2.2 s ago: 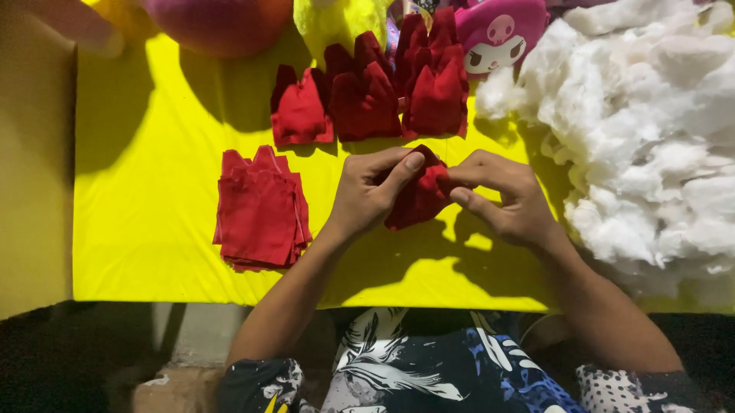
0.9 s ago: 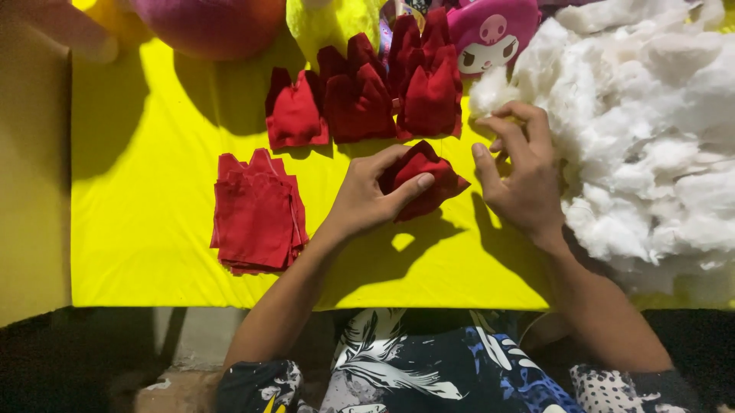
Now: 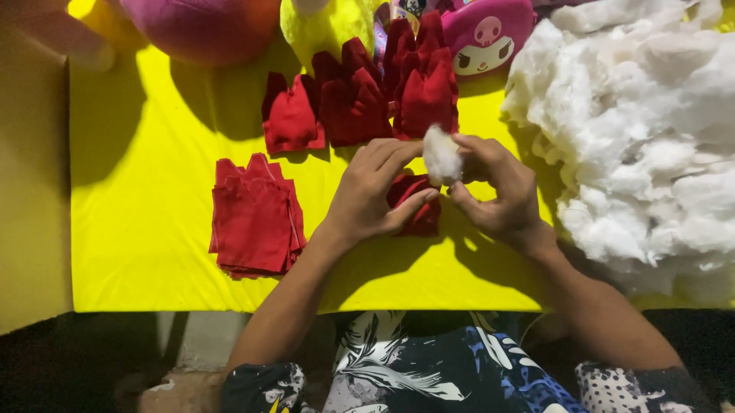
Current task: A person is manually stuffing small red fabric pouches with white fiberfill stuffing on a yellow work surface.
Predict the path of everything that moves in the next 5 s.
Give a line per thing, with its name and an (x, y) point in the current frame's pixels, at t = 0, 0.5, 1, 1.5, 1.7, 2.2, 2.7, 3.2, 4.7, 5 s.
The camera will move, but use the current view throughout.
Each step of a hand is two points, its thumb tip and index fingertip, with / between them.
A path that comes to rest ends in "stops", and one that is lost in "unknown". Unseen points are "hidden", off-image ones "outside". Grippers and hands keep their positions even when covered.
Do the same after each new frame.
red fabric pouch: (413, 206) (413, 206) (413, 206) (413, 206) (413, 206) (413, 206) (413, 206) (413, 206) (413, 188) (412, 185)
white fiberfill tuft: (441, 156) (428, 186) (434, 197) (441, 202) (439, 220) (434, 188) (458, 150) (485, 110) stops
small white fiberfill wisp: hidden hidden hidden hidden (474, 145) (444, 163) (421, 138) (436, 164) (451, 176) (438, 183)
left hand: (430, 191)/(429, 146) (426, 200)/(429, 182) (439, 209)/(427, 204) (440, 225)/(430, 221) (440, 225)/(445, 216) (432, 194)/(440, 180) (419, 180)/(425, 147) (426, 174)/(433, 171) (423, 186)/(415, 158) (425, 183)/(421, 152)
right hand: (450, 178)/(459, 135) (450, 183)/(445, 179) (462, 169)/(456, 164) (470, 153)/(466, 148) (480, 142)/(479, 135) (461, 173)/(459, 159) (477, 160)/(471, 162) (467, 152)/(466, 120) (459, 179)/(454, 165) (445, 187)/(447, 174)

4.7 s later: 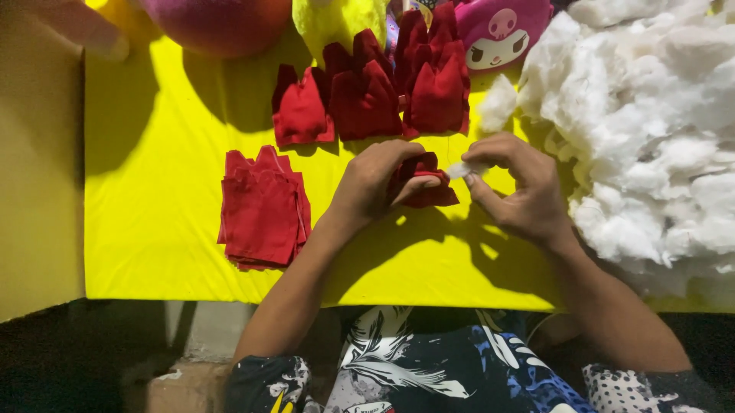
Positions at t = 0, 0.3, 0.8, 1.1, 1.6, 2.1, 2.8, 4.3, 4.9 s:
red fabric pouch: (423, 180) (422, 177) (424, 178) (429, 181) (430, 182) (430, 181) (431, 186) (428, 194) (431, 197)
small white fiberfill wisp: (462, 170) (448, 177) (452, 179) (459, 178) (469, 182) (463, 170) (463, 178) (448, 189) (456, 192)
left hand: (432, 180)/(425, 152) (435, 177)/(431, 146) (439, 179)/(439, 149) (443, 183)/(444, 153) (441, 181)/(443, 147) (445, 185)/(447, 147) (447, 193)/(450, 154) (447, 204)/(447, 168) (446, 203)/(445, 169)
right hand: (470, 173)/(465, 159) (455, 181)/(458, 168) (452, 177)/(451, 166) (454, 180)/(454, 167) (463, 186)/(456, 178) (459, 178)/(453, 158) (454, 186)/(451, 169) (453, 188)/(456, 175) (453, 188)/(453, 178)

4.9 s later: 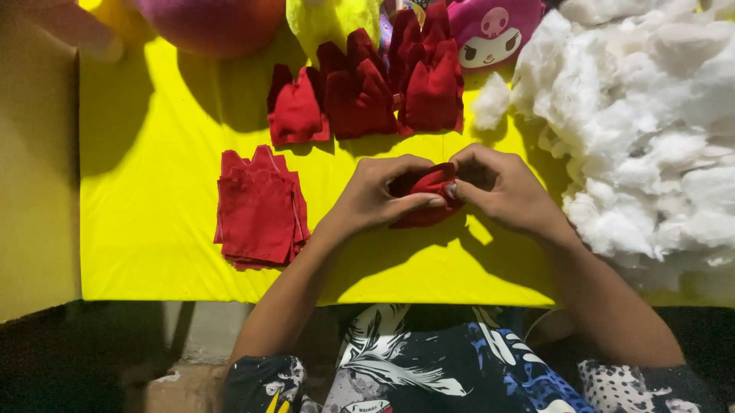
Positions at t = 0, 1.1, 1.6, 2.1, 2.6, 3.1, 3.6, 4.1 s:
red fabric pouch: (426, 194) (424, 199) (426, 197) (422, 193) (425, 195) (423, 191) (422, 188) (413, 186)
left hand: (441, 200)/(440, 166) (443, 207)/(441, 176) (446, 203)/(441, 177) (439, 199)/(438, 171) (444, 200)/(445, 174) (440, 198)/(440, 170) (436, 196)/(435, 167) (427, 183)/(428, 159)
right hand: (448, 185)/(448, 175) (448, 192)/(446, 183) (446, 184)/(447, 182) (452, 187)/(443, 181) (444, 194)/(451, 195) (450, 190)/(445, 191) (457, 177)/(453, 168) (437, 194)/(428, 185)

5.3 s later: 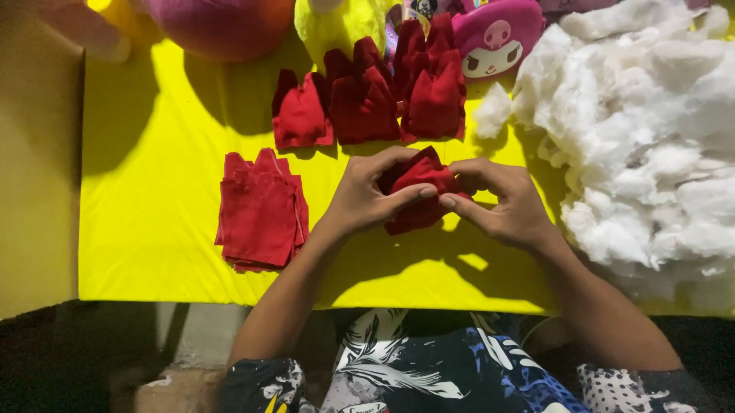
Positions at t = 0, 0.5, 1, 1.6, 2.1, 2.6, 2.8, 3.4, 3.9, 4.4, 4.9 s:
red fabric pouch: (419, 189) (418, 190) (419, 197) (424, 178) (424, 194) (430, 180) (426, 184) (430, 177) (418, 174) (426, 201) (420, 206)
white fiberfill tuft: (493, 111) (493, 111) (493, 111) (493, 111) (493, 111) (493, 111) (493, 111) (493, 111) (497, 105) (480, 127) (440, 166)
left hand: (435, 189)/(431, 158) (436, 192)/(433, 166) (438, 194)/(433, 176) (441, 187)/(438, 159) (440, 199)/(442, 170) (442, 200)/(441, 161) (438, 199)/(436, 166) (445, 208)/(440, 159) (430, 168)/(421, 157) (434, 193)/(435, 176) (437, 186)/(428, 158)
right hand: (442, 196)/(439, 173) (446, 201)/(430, 179) (440, 219)/(418, 187) (446, 190)/(439, 155) (451, 197)/(440, 200) (446, 201)/(448, 178) (446, 194)/(447, 189) (450, 196)/(448, 178) (468, 156)/(472, 141) (482, 143)/(487, 135) (455, 176)/(451, 162)

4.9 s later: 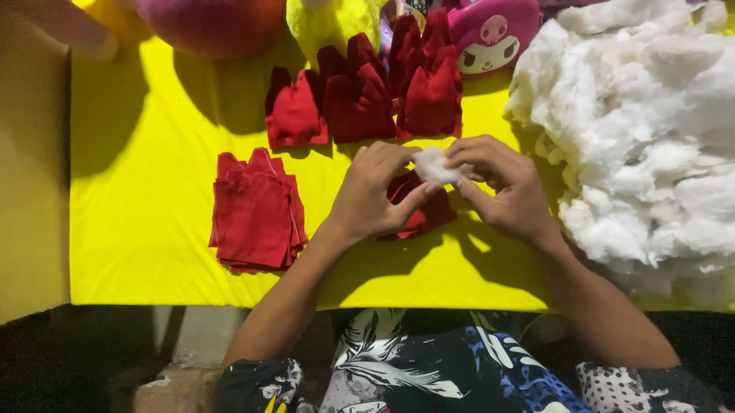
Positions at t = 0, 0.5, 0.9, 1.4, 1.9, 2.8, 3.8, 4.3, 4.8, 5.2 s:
white fiberfill tuft: (436, 166) (431, 180) (439, 179) (475, 146) (480, 135) (430, 162) (477, 125) stops
small white fiberfill wisp: hidden hidden hidden (405, 194) (373, 204) hidden (444, 151) (448, 174) (453, 163) (451, 161)
left hand: (434, 186)/(424, 157) (426, 185)/(436, 167) (423, 180)/(427, 175) (404, 182)/(408, 183) (366, 196)/(377, 211) (423, 168)/(420, 157) (429, 180)/(441, 151) (429, 181)/(435, 172) (431, 186)/(447, 169) (416, 181)/(437, 159)
right hand: (452, 175)/(447, 162) (450, 171)/(444, 165) (466, 162)/(460, 156) (499, 138)/(497, 131) (499, 137)/(502, 122) (456, 186)/(441, 174) (446, 174)/(438, 158) (456, 172)/(452, 160) (457, 162)/(469, 153) (448, 173)/(452, 147)

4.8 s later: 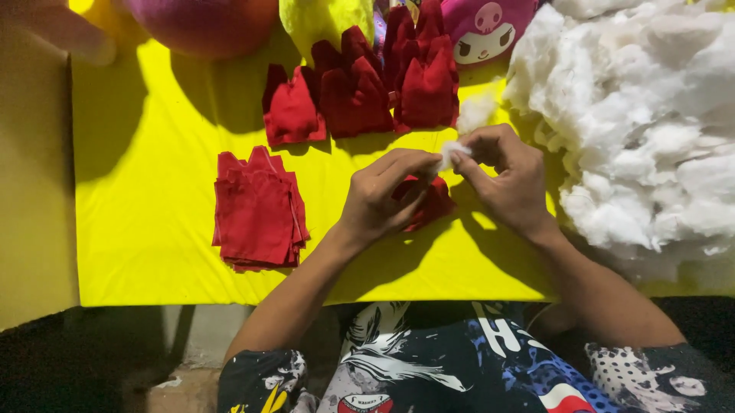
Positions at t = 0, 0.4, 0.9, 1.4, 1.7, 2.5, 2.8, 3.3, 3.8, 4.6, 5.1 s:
red fabric pouch: (423, 201) (423, 201) (423, 201) (423, 201) (423, 201) (419, 189) (416, 172) (418, 170) (420, 170) (420, 175) (423, 180)
small white fiberfill wisp: (452, 153) (450, 150) (441, 169) (433, 180) (441, 176) (462, 146) (457, 150) (463, 166) (457, 161) (459, 175) (464, 167)
left hand: (430, 176)/(445, 158) (415, 172)/(435, 148) (430, 178)/(434, 168) (421, 172)/(430, 170) (414, 168)/(425, 168) (438, 198)/(408, 166) (433, 185)/(408, 153) (432, 180)/(422, 144) (430, 180)/(423, 146) (438, 184)/(435, 153) (438, 186)/(433, 159)
right hand: (456, 151)/(468, 142) (448, 163)/(451, 136) (448, 165)/(440, 161) (446, 185)/(437, 174) (445, 189)/(441, 178) (469, 144)/(463, 137) (459, 152)/(456, 139) (449, 167)/(444, 159) (451, 166)/(450, 151) (448, 183)/(447, 167) (450, 165)/(450, 158)

